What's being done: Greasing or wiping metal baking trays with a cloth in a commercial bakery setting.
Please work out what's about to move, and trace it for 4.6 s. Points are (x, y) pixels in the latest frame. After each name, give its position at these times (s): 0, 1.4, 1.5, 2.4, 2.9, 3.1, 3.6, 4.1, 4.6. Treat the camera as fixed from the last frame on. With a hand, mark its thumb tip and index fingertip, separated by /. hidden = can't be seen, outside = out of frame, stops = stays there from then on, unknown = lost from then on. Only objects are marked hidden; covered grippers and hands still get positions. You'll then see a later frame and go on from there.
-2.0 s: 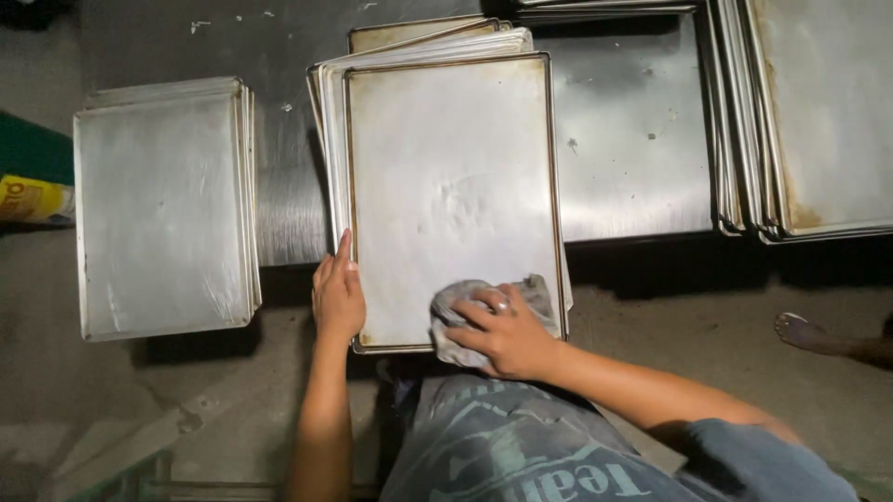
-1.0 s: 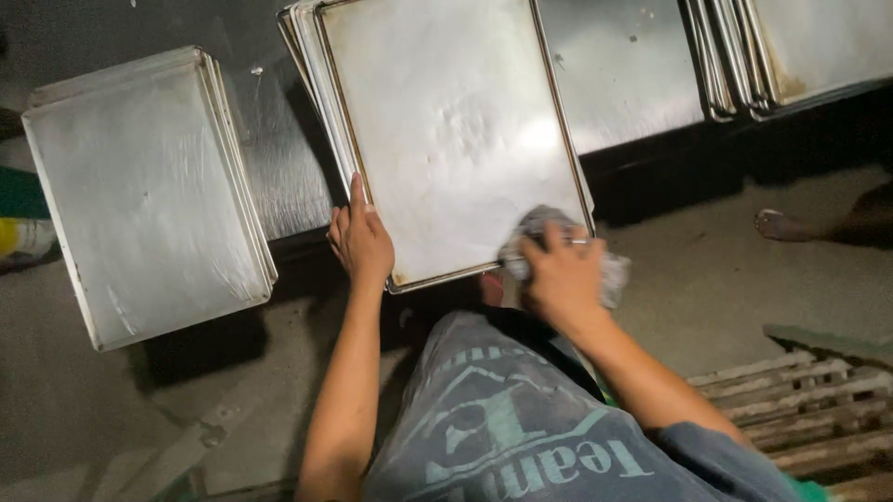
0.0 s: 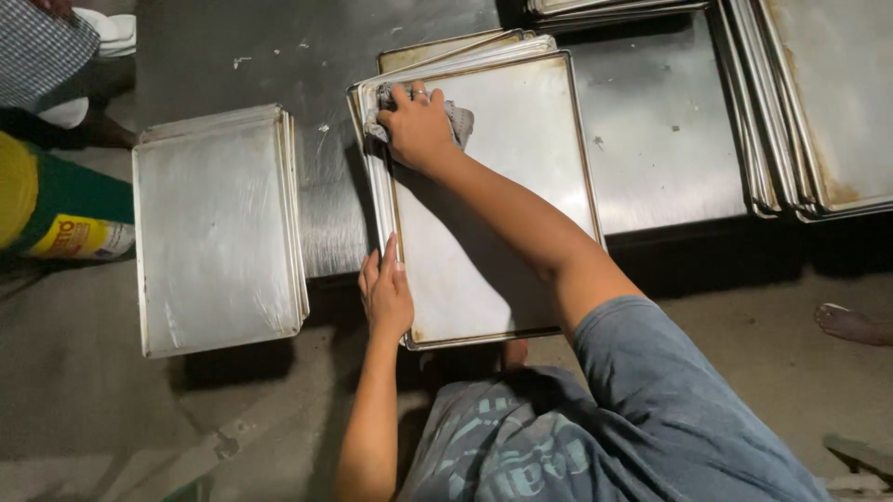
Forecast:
grey cloth rag: (426, 119) (672, 172) (672, 184) (504, 168) (470, 279) (466, 270) (446, 196) (419, 170) (436, 263)
metal baking tray with dented centre: (488, 202) (512, 124) (430, 141) (472, 226) (470, 214) (469, 207) (465, 212) (469, 216) (474, 217)
left hand: (400, 268)/(392, 237) (477, 306)/(496, 274) (430, 298)/(429, 276) (435, 338)/(443, 334) (453, 334)/(463, 332) (453, 333)/(461, 329) (453, 335)/(463, 328) stops
right hand: (394, 134)/(390, 120) (689, 149)/(673, 139) (672, 150)/(656, 139) (471, 188)/(475, 140) (447, 306)/(428, 269) (451, 291)/(423, 264) (415, 223)/(408, 188) (401, 194)/(381, 170) (421, 293)/(394, 260)

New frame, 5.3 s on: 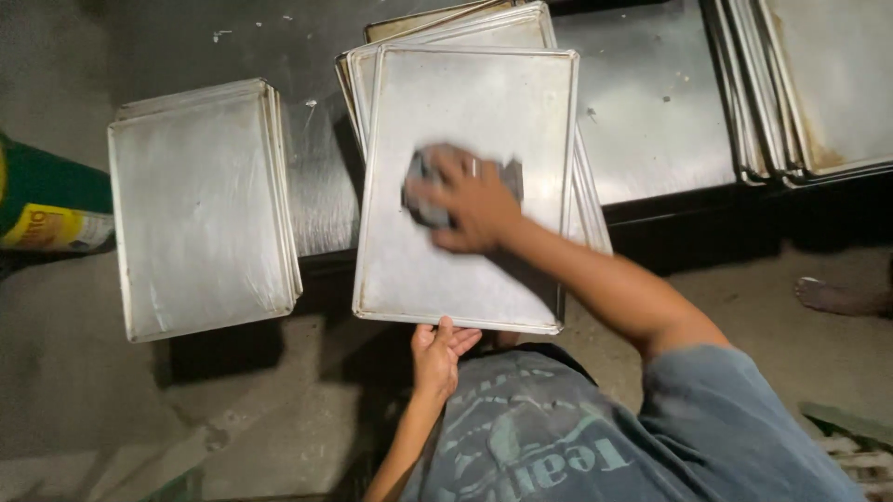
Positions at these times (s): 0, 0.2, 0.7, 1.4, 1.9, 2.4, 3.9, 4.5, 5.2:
grey cloth rag: (453, 184) (499, 285) (611, 68) (591, 240) (527, 127) (593, 184) (407, 285) (396, 83) (567, 67)
metal baking tray with dented centre: (466, 187) (462, 181) (454, 184) (459, 190) (464, 177) (450, 165) (432, 163) (443, 167) (445, 167)
left hand: (445, 316)/(452, 311) (442, 315)/(446, 306) (442, 318)/(447, 309) (369, 210)/(360, 208) (377, 207)/(372, 220) (373, 201)/(374, 217) (355, 204)/(363, 219) (351, 223)/(357, 239) (353, 220)/(358, 235)
right hand: (437, 237)/(413, 183) (490, 318)/(463, 286) (576, 68)/(571, 52) (549, 267)/(544, 235) (510, 154)/(492, 122) (560, 192)/(555, 173) (374, 316)/(370, 301) (355, 107)/(356, 100) (518, 61)/(523, 56)

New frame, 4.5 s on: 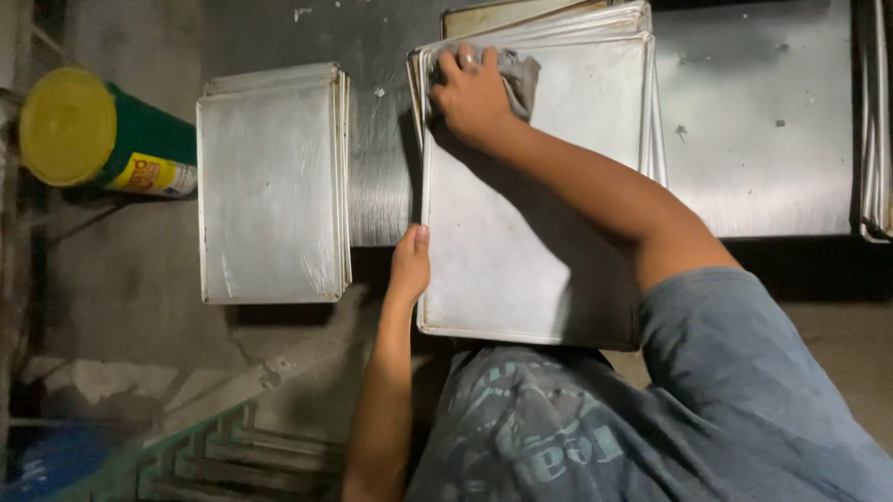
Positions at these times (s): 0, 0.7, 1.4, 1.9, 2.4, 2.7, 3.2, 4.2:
grey cloth rag: (491, 81) (700, 75) (640, 372) (704, 358) (609, 266) (603, 252) (603, 245) (593, 252)
metal baking tray with dented centre: (533, 190) (533, 187) (540, 168) (410, 237) (162, 260) (193, 232) (283, 192) (256, 194)
left hand: (424, 227)/(427, 242) (426, 224)/(428, 238) (426, 204)/(436, 217) (327, 319)/(314, 258) (114, 359)/(73, 325) (133, 292)/(123, 274) (210, 227)/(210, 227) (447, 205)/(432, 169)
right hand: (444, 105)/(444, 97) (639, 63)/(645, 55) (615, 364)/(613, 335) (697, 355)/(705, 326) (585, 280)/(578, 247) (582, 249)/(583, 217) (583, 241)/(586, 219) (559, 284)/(568, 216)

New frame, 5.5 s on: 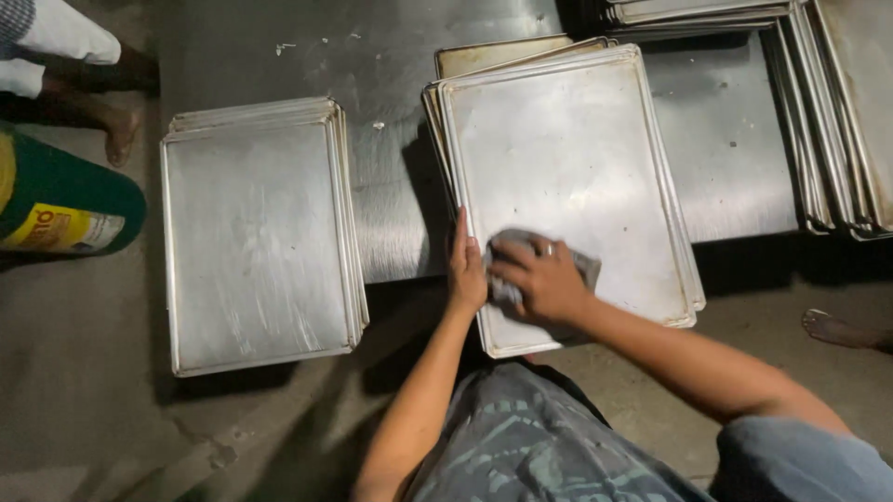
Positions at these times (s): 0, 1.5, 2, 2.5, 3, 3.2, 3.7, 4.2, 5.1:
grey cloth rag: (533, 273) (562, 112) (625, 288) (639, 82) (700, 295) (681, 328) (550, 340) (629, 334) (491, 119)
left hand: (470, 238)/(464, 209) (472, 246)/(462, 215) (467, 245)/(457, 214) (469, 241)/(460, 210) (463, 230)/(453, 198) (463, 228)/(452, 197) (460, 225)/(451, 195) (465, 226)/(454, 196) (453, 262)/(446, 233)
right hand: (517, 300)/(493, 266) (533, 144)/(531, 102) (623, 328)/(598, 292) (607, 94)/(617, 66) (667, 298)/(666, 286) (643, 335)/(649, 322) (526, 357)/(520, 341) (599, 339)/(597, 323) (448, 126)/(448, 123)

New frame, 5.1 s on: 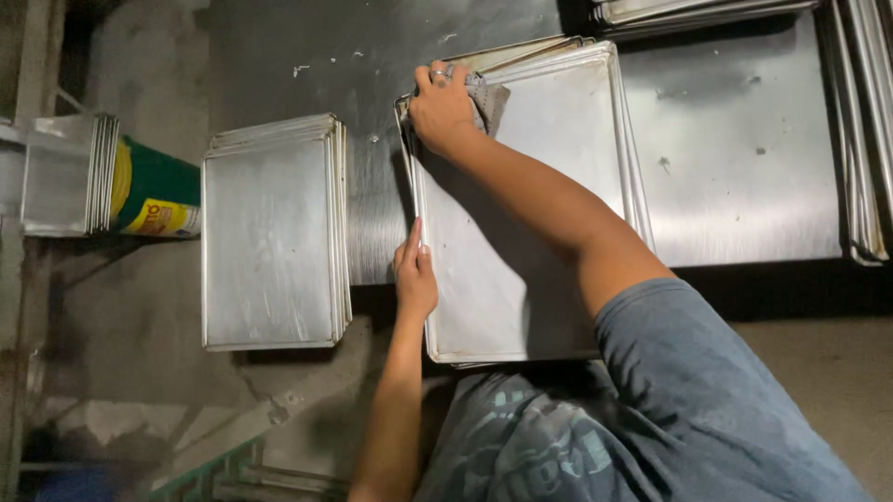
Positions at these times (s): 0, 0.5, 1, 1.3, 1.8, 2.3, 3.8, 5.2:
grey cloth rag: (467, 100) (619, 68) (636, 265) (632, 362) (689, 353) (737, 388) (414, 303) (496, 194)
metal baking tray with brown rim: (525, 212) (525, 212) (525, 212) (514, 215) (551, 225) (533, 259) (482, 274) (506, 236)
left hand: (424, 249)/(417, 221) (416, 245)/(410, 218) (423, 229)/(413, 201) (431, 227)/(422, 201) (572, 348)/(557, 272) (515, 369)/(534, 333) (402, 332)/(410, 312) (415, 304)/(423, 302)
right hand: (419, 112)/(423, 108) (563, 68)/(567, 59) (592, 258)/(593, 241) (629, 349)/(653, 312) (717, 342)/(683, 321) (786, 398)/(728, 310) (403, 335)/(373, 308) (472, 226)/(455, 192)

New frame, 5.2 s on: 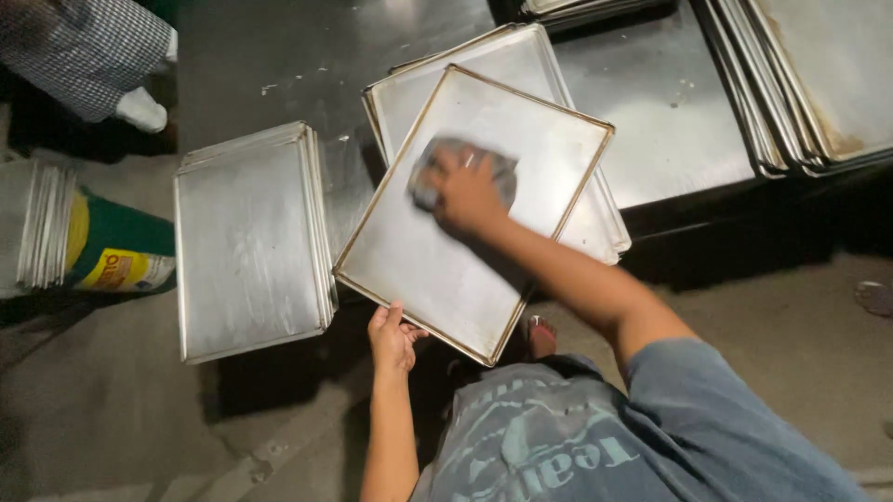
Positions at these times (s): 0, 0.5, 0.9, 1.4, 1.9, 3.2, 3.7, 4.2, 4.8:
grey cloth rag: (460, 174) (520, 159) (497, 205) (501, 253) (547, 110) (473, 202) (415, 171) (426, 207) (555, 211)
metal baking tray with brown rim: (474, 212) (462, 205) (466, 215) (466, 210) (450, 206) (478, 201) (476, 187) (475, 190) (399, 224)
left hand: (396, 301)/(404, 300) (392, 300)/(401, 300) (396, 302)/(406, 299) (394, 297)/(404, 294) (399, 295)/(408, 294) (389, 261)/(401, 263) (394, 259)/(410, 258) (393, 264)/(405, 274) (320, 313)/(315, 271)
right hand: (443, 207)/(425, 176) (516, 192)/(491, 159) (484, 239)/(461, 202) (500, 295)/(468, 260) (515, 136)/(512, 98) (452, 244)/(436, 205) (401, 198)/(381, 171) (415, 240)/(388, 208) (539, 233)/(534, 200)

